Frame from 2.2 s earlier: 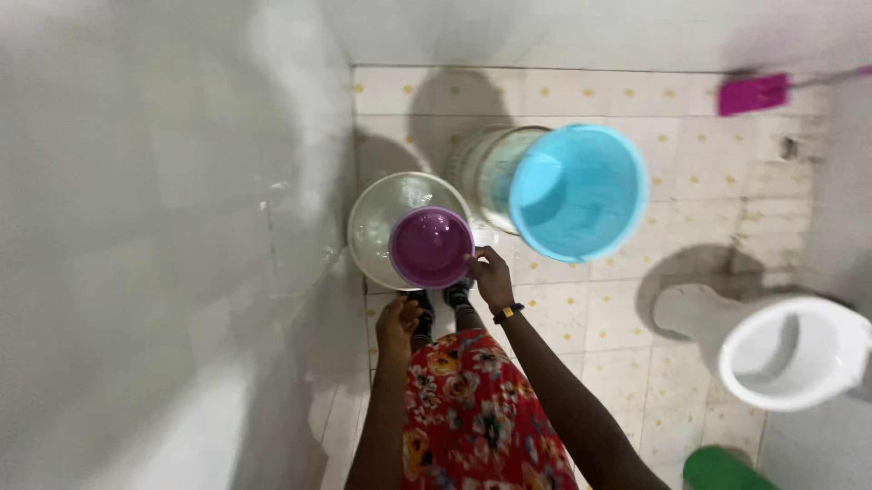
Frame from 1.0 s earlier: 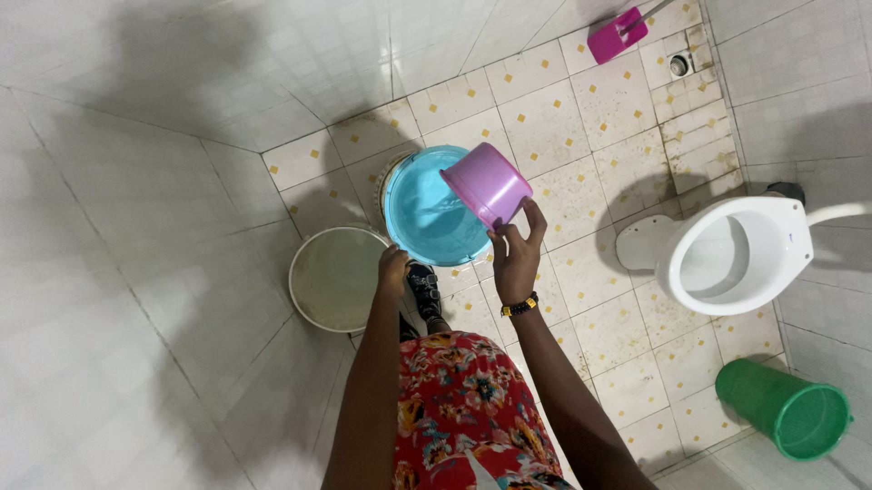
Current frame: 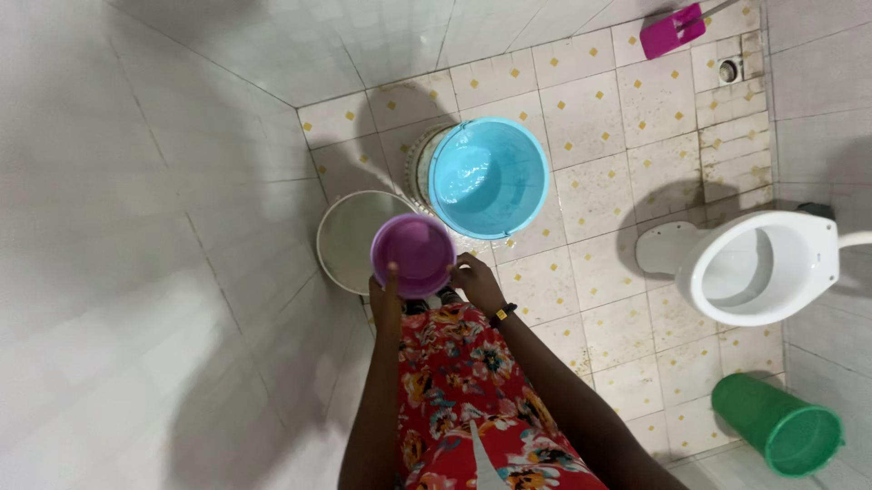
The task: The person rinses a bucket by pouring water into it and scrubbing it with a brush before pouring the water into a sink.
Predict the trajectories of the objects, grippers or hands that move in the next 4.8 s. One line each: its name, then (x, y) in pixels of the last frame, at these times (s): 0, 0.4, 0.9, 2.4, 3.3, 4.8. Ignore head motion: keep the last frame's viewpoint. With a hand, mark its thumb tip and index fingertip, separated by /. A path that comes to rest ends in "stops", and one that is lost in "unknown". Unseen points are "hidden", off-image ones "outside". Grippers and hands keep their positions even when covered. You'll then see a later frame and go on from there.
small purple plastic scoop bowl: (413, 255) (410, 262) (392, 229) (510, 166) (388, 246) (368, 222)
left hand: (391, 269)/(391, 271) (388, 287)/(371, 295) (374, 291)/(380, 290) (432, 255)/(439, 255) (385, 305)/(384, 303) (475, 245)/(489, 251)
right hand: (449, 265)/(450, 268) (432, 268)/(436, 268) (395, 249)/(391, 245) (522, 208)/(524, 203) (414, 257)/(416, 255) (573, 280)/(558, 274)

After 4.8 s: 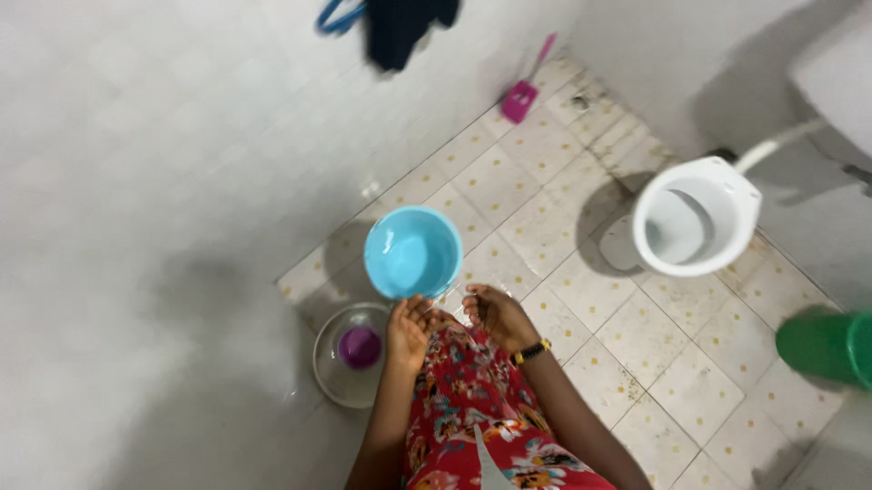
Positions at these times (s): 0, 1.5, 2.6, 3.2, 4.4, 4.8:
toilet brush with white bristles and pink grip: (537, 69) (537, 69) (537, 69) (540, 71) (584, 37) (606, 32)
left hand: (404, 300)/(420, 301) (577, 100)/(583, 105) outside/(576, 5) (552, 34)/(556, 38) (602, 30)/(607, 39) (629, 20)/(628, 24)
right hand: (481, 288)/(470, 289) (647, 116)/(639, 115) (582, 34)/(577, 33) (556, 48)/(547, 37) outside (652, 0)/(641, 8)

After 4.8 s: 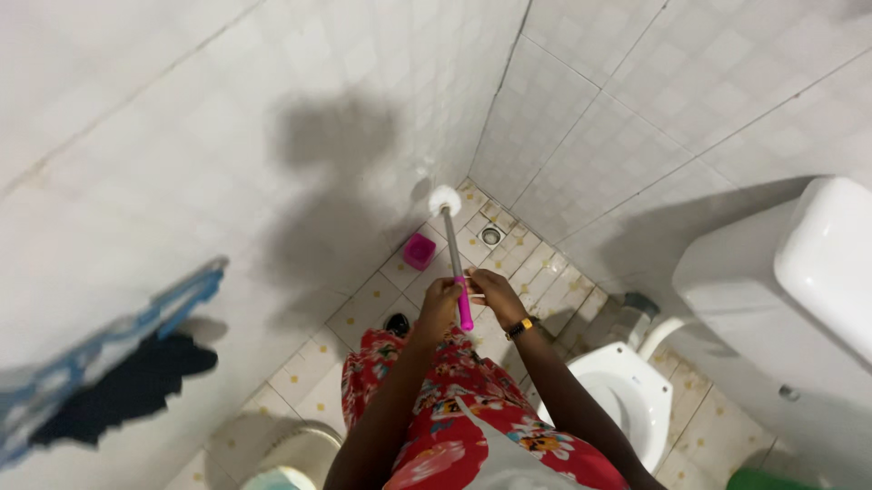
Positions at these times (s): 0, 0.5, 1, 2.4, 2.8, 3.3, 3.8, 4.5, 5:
light blue bucket with flower print: (277, 482) (277, 482) (277, 482) (277, 482) outside (325, 486) outside outside outside
toilet brush with white bristles and pink grip: (455, 259) (446, 316) (377, 419) outside outside outside outside outside outside
left hand: (458, 284)/(462, 281) (466, 370)/(461, 356) (407, 481)/(408, 473) outside outside outside outside outside outside
right hand: (475, 274)/(467, 276) (460, 351)/(445, 346) (399, 461)/(386, 461) outside outside outside outside outside outside

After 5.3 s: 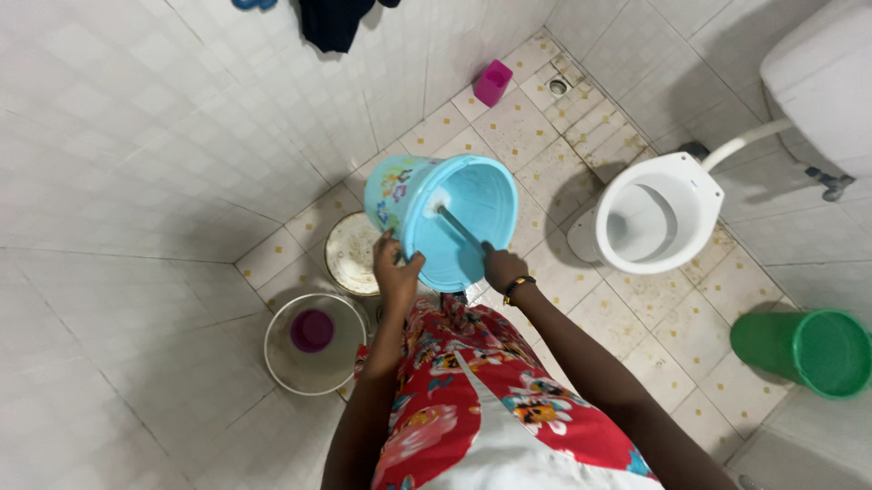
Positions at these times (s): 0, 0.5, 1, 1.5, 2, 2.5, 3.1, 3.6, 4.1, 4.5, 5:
light blue bucket with flower print: (444, 218) (460, 215) (460, 213) (461, 213) (461, 214) (463, 218) (463, 217) (461, 218) (462, 221) stops
toilet brush with white bristles and pink grip: (490, 255) (505, 250) (488, 259) (499, 247) (496, 251) (499, 257) (510, 255) (505, 252) (503, 258) (507, 264) (505, 266)
left hand: (418, 256)/(410, 248) (435, 247)/(422, 243) (432, 246)/(419, 241) (435, 245)/(422, 240) (433, 249)/(421, 244) stops
right hand: (484, 262)/(483, 243) (499, 259)/(493, 236) (486, 258)/(484, 260) (489, 246)/(490, 229) (487, 253)/(490, 225) (483, 256)/(493, 233) (495, 251)/(493, 232) (495, 254)/(489, 226) (493, 259)/(487, 231) (492, 263)/(483, 238) (495, 262)/(493, 253)

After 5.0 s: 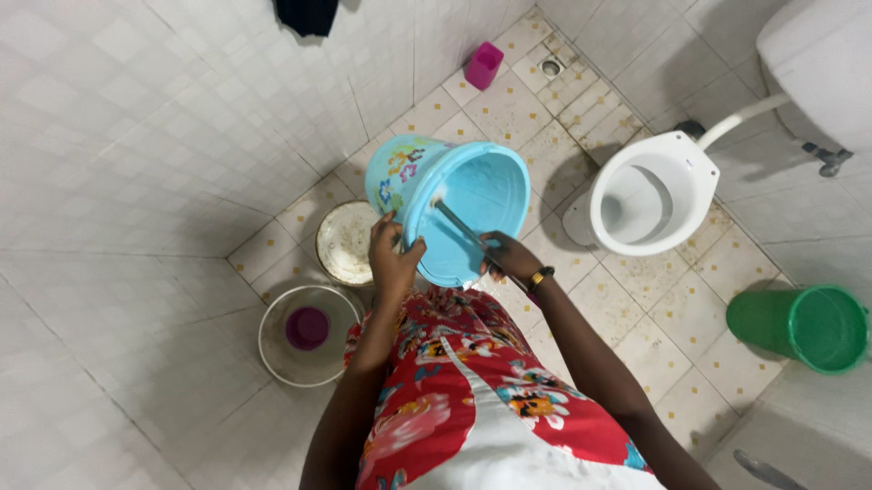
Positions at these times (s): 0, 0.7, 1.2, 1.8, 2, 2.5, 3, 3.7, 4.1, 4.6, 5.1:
light blue bucket with flower print: (451, 207) (442, 210) (443, 210) (444, 212) (443, 214) (443, 214) (449, 219) (433, 213) (433, 212) (430, 209) (442, 205)
toilet brush with white bristles and pink grip: (492, 253) (498, 246) (500, 241) (492, 256) (485, 252) (499, 248) (509, 258) (516, 278) (520, 274) (514, 272) (526, 270)
left hand: (421, 242)/(407, 236) (415, 244)/(402, 240) (421, 243)/(405, 239) (421, 244)/(403, 240) (424, 246)/(405, 243) (422, 245)/(403, 242) (426, 248)/(409, 242) (404, 239)/(388, 235) (387, 235)/(382, 248) (383, 240)/(382, 248) (399, 241)/(397, 247)
right hand: (481, 250)/(480, 241) (478, 243)/(477, 221) (480, 234)/(478, 213) (472, 254)/(463, 235) (472, 251)/(468, 235) (477, 249)/(469, 229) (489, 250)/(493, 244) (505, 275)/(509, 256) (501, 265)/(509, 264) (494, 259)/(505, 264) (507, 255)/(517, 260)

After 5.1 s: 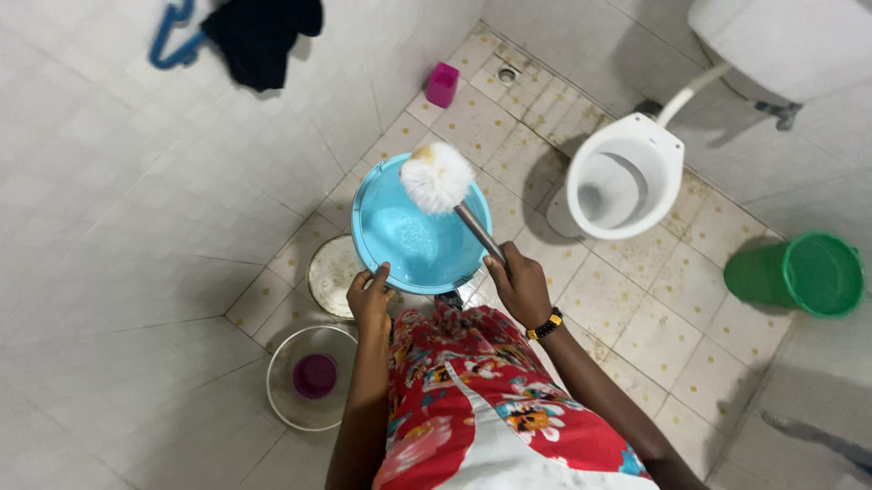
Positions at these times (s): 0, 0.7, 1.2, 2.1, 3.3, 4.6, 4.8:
light blue bucket with flower print: (421, 223) (490, 206) (539, 191) (595, 159) (643, 217) (841, 400) (861, 425)
toilet brush with white bristles and pink grip: (510, 271) (559, 249) (590, 247) (631, 210) (660, 292) (793, 460) (808, 485)
left hand: (386, 265)/(384, 271) (448, 243)/(444, 246) (492, 217)/(487, 217) (549, 153)/(542, 153) (597, 208)/(586, 203) (840, 347)/(813, 332) (871, 377)/(850, 357)
right hand: (489, 259)/(500, 263) (543, 233)/(550, 240) (579, 234)/(587, 245) (631, 190)/(623, 211) (658, 276)/(652, 293) (802, 446)/(786, 444) (818, 473)/(801, 469)

